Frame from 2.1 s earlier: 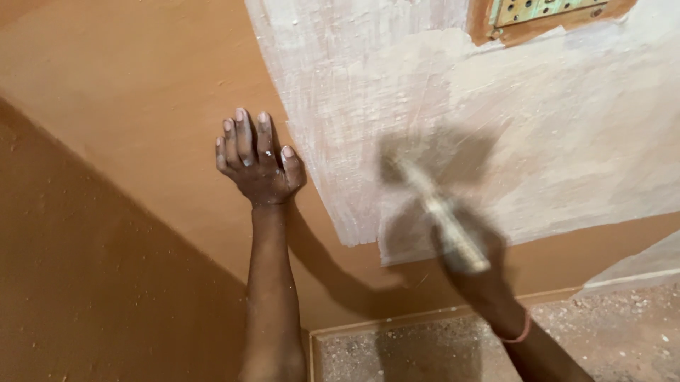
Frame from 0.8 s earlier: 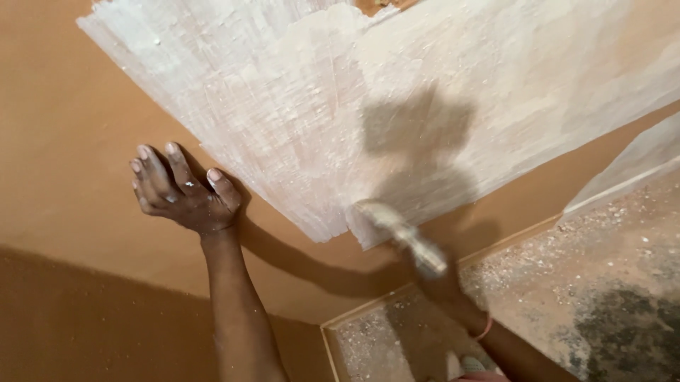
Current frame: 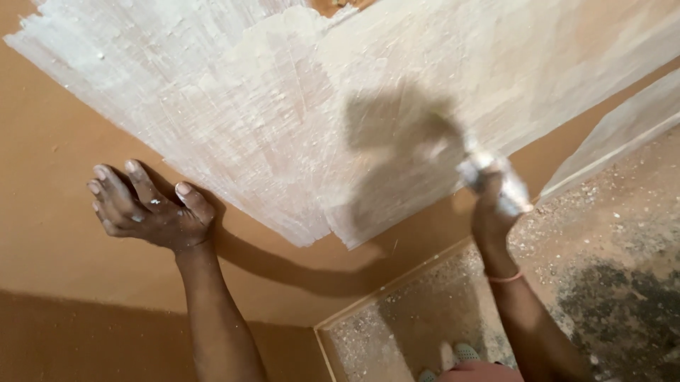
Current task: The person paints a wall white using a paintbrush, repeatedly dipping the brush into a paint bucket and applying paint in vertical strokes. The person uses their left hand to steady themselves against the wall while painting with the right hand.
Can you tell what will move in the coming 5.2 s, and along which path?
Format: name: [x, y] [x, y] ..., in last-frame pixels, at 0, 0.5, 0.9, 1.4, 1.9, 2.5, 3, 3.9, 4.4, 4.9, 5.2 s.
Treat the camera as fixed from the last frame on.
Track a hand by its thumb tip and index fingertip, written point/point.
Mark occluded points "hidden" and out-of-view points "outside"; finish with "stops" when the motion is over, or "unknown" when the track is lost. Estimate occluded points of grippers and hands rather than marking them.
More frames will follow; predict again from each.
flat paintbrush with pale handle: [478, 161] [485, 142] [435, 172] [449, 128] [521, 38] [548, 69] [444, 256] outside outside outside outside
left hand: [175, 185]/[128, 163] [175, 186]/[129, 163] [180, 186]/[135, 162] [177, 185]/[130, 161] [173, 186]/[127, 162] [176, 184]/[129, 161] [200, 192]/[148, 169] outside outside outside outside
right hand: [481, 168]/[471, 164] [505, 143]/[491, 144] [459, 168]/[449, 170] [454, 125]/[442, 106] [516, 55]/[562, 27] [550, 75]/[537, 64] [453, 262]/[443, 251] outside outside outside outside

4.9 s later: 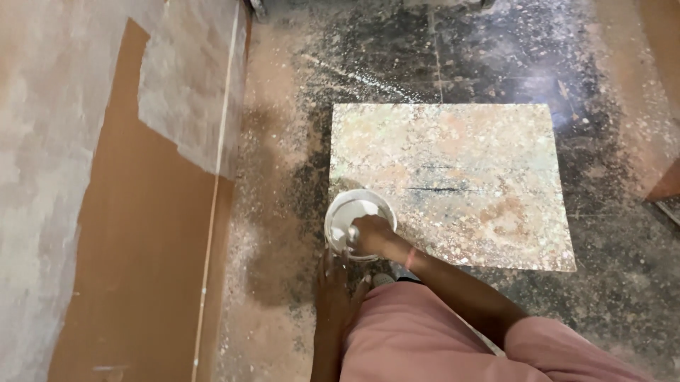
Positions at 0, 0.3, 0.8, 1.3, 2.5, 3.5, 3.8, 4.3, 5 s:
flat paintbrush with pale handle: [353, 228] [385, 237] [406, 245] [404, 248] [419, 242] [342, 269] [277, 288] [230, 283] [129, 182]
left hand: [367, 282]/[342, 251] [371, 276]/[350, 243] [373, 274]/[350, 241] [372, 277]/[347, 246] [371, 272]/[341, 256] [259, 343]/[225, 316] outside/[174, 377] outside [114, 288]/[71, 294]
right hand: [349, 243]/[357, 232] [391, 250]/[381, 233] [404, 255]/[404, 243] [407, 266]/[409, 249] [440, 238]/[428, 240] [381, 304]/[359, 288] [302, 327]/[288, 299] [252, 312]/[252, 307] [131, 187]/[136, 183]

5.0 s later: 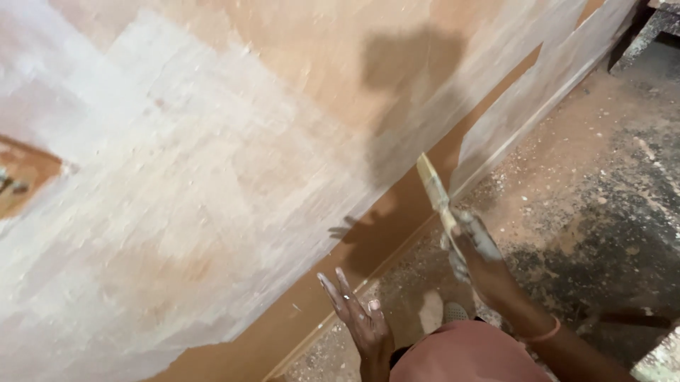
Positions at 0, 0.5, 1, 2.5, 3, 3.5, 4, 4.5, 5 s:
flat paintbrush with pale handle: [446, 215] [391, 206] [451, 153] [421, 137] [434, 123] [422, 131] [402, 153] [411, 138] [419, 103]
left hand: [371, 298]/[336, 271] [369, 282]/[338, 255] [355, 289]/[331, 253] [385, 178]/[343, 168] [367, 187]/[329, 174] [361, 195]/[326, 177] [362, 198]/[324, 179] [365, 194]/[327, 177] [357, 198]/[320, 185]
right hand: [453, 229]/[444, 214] [403, 219]/[393, 208] [463, 167]/[449, 166] [431, 146]/[421, 142] [442, 129]/[431, 126] [437, 130]/[424, 134] [418, 151]/[406, 151] [421, 139]/[413, 145] [429, 117]/[424, 107]

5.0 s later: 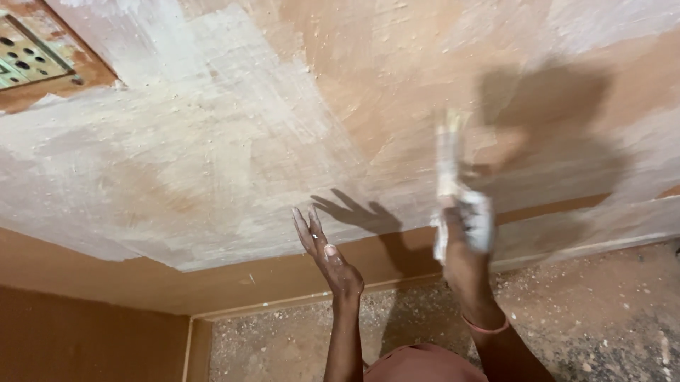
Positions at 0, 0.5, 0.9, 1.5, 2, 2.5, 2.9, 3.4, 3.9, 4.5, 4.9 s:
flat paintbrush with pale handle: [447, 191] [477, 192] [415, 223] [410, 227] [438, 232] [444, 230] [533, 208] [423, 243] [413, 241] [417, 235] [474, 211]
left hand: [328, 245]/[311, 208] [320, 248]/[305, 208] [325, 249]/[310, 208] [331, 250]/[316, 209] [337, 247]/[323, 208] [342, 247]/[330, 208] [342, 250]/[328, 211] [355, 254]/[344, 220] [374, 274]/[368, 241] [376, 281]/[370, 246] [379, 278]/[371, 244]
right hand: [447, 211]/[450, 198] [479, 205]/[480, 195] [432, 231]/[423, 221] [422, 240]/[414, 227] [445, 238]/[436, 232] [455, 241]/[448, 236] [530, 219]/[529, 211] [429, 260]/[429, 243] [416, 254]/[416, 246] [419, 252]/[420, 239] [465, 231]/[467, 225]

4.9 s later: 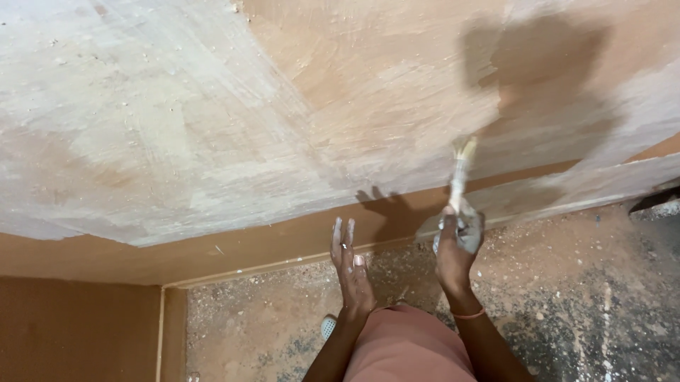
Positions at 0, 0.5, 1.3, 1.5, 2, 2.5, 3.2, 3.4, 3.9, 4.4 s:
flat paintbrush with pale handle: [457, 191] [423, 208] [449, 186] [461, 187] [492, 173] [456, 192] [401, 215] [403, 211] [426, 202] [492, 200]
left hand: [356, 256]/[350, 220] [359, 255]/[353, 221] [377, 258]/[366, 226] [380, 257]/[369, 225] [389, 259]/[374, 228] [389, 259]/[372, 230] [385, 261]/[369, 228] [383, 259]/[367, 226] [359, 247]/[349, 218] [355, 245]/[348, 216]
right hand: [447, 211]/[449, 205] [418, 222]/[420, 215] [454, 190]/[444, 186] [467, 201]/[461, 192] [490, 193]/[487, 183] [458, 202]/[451, 195] [410, 228]/[404, 219] [414, 224]/[408, 217] [430, 217]/[426, 208] [486, 212]/[485, 213]

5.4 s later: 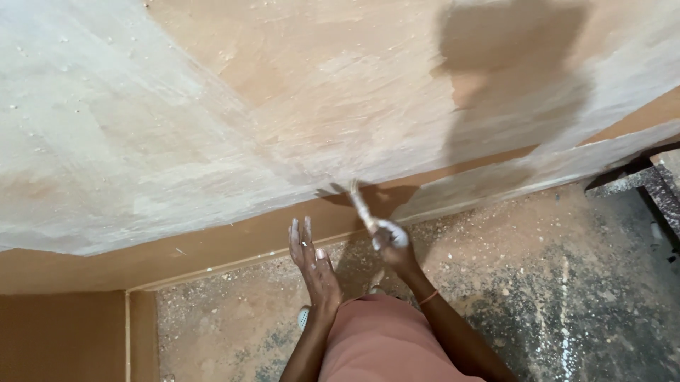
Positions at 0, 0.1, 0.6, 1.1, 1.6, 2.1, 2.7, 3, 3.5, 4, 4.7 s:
flat paintbrush with pale handle: [365, 215] [354, 218] [392, 204] [430, 194] [377, 201] [363, 218] [368, 211] [372, 206] [362, 220] [410, 201] [396, 203]
right hand: [374, 229]/[371, 221] [369, 233]/[366, 224] [398, 214]/[392, 210] [429, 204]/[427, 199] [384, 217]/[383, 208] [368, 232]/[370, 225] [373, 232]/[373, 220] [376, 225]/[378, 214] [365, 241]/[371, 227] [408, 222]/[410, 220] [406, 217]/[408, 210]

